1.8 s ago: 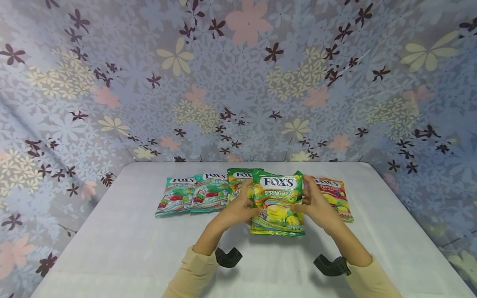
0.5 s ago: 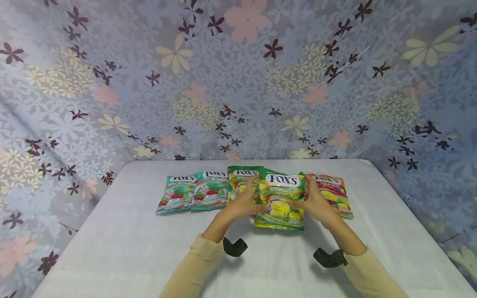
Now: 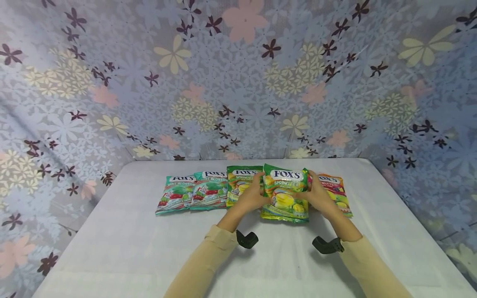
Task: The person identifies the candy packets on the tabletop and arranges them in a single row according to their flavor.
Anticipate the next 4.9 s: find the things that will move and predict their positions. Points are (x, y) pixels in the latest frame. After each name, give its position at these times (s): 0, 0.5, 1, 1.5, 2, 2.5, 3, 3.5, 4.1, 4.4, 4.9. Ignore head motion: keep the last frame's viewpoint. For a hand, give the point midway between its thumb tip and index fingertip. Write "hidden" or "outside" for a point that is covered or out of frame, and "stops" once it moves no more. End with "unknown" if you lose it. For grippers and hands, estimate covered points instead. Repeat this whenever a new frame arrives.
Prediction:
green Fox's Spring Tea candy packet: (285, 194) (283, 185) (282, 185) (283, 187) (280, 182) stops
orange Fox's Fruits candy packet: (334, 194) (334, 194) (334, 194) (334, 194) (334, 194) (334, 194) (326, 193) (327, 193) (325, 195) (321, 194) (308, 192)
left hand: (274, 184) (273, 182) (272, 181) (270, 179) (274, 182) (299, 186) (312, 195) (318, 189) (312, 188) (306, 187) (293, 184)
right hand: (306, 180) (301, 172) (299, 174) (300, 174) (302, 175) (319, 178) (339, 181) (350, 188) (348, 192) (342, 188) (329, 185)

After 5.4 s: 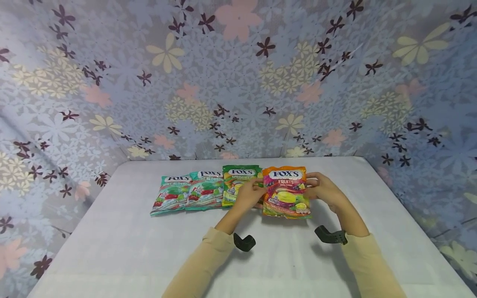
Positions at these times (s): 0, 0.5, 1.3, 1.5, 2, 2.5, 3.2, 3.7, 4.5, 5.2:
orange Fox's Fruits candy packet: (285, 192) (280, 190) (278, 189) (278, 189) (279, 189) (280, 189) (281, 191) (290, 194) (313, 190) (313, 188)
left hand: (273, 183) (266, 181) (265, 179) (264, 179) (265, 183) (265, 184) (267, 187) (276, 190) (299, 189) (300, 187)
right hand: (308, 183) (303, 182) (302, 178) (303, 177) (303, 178) (303, 178) (305, 180) (313, 181) (334, 180) (334, 178)

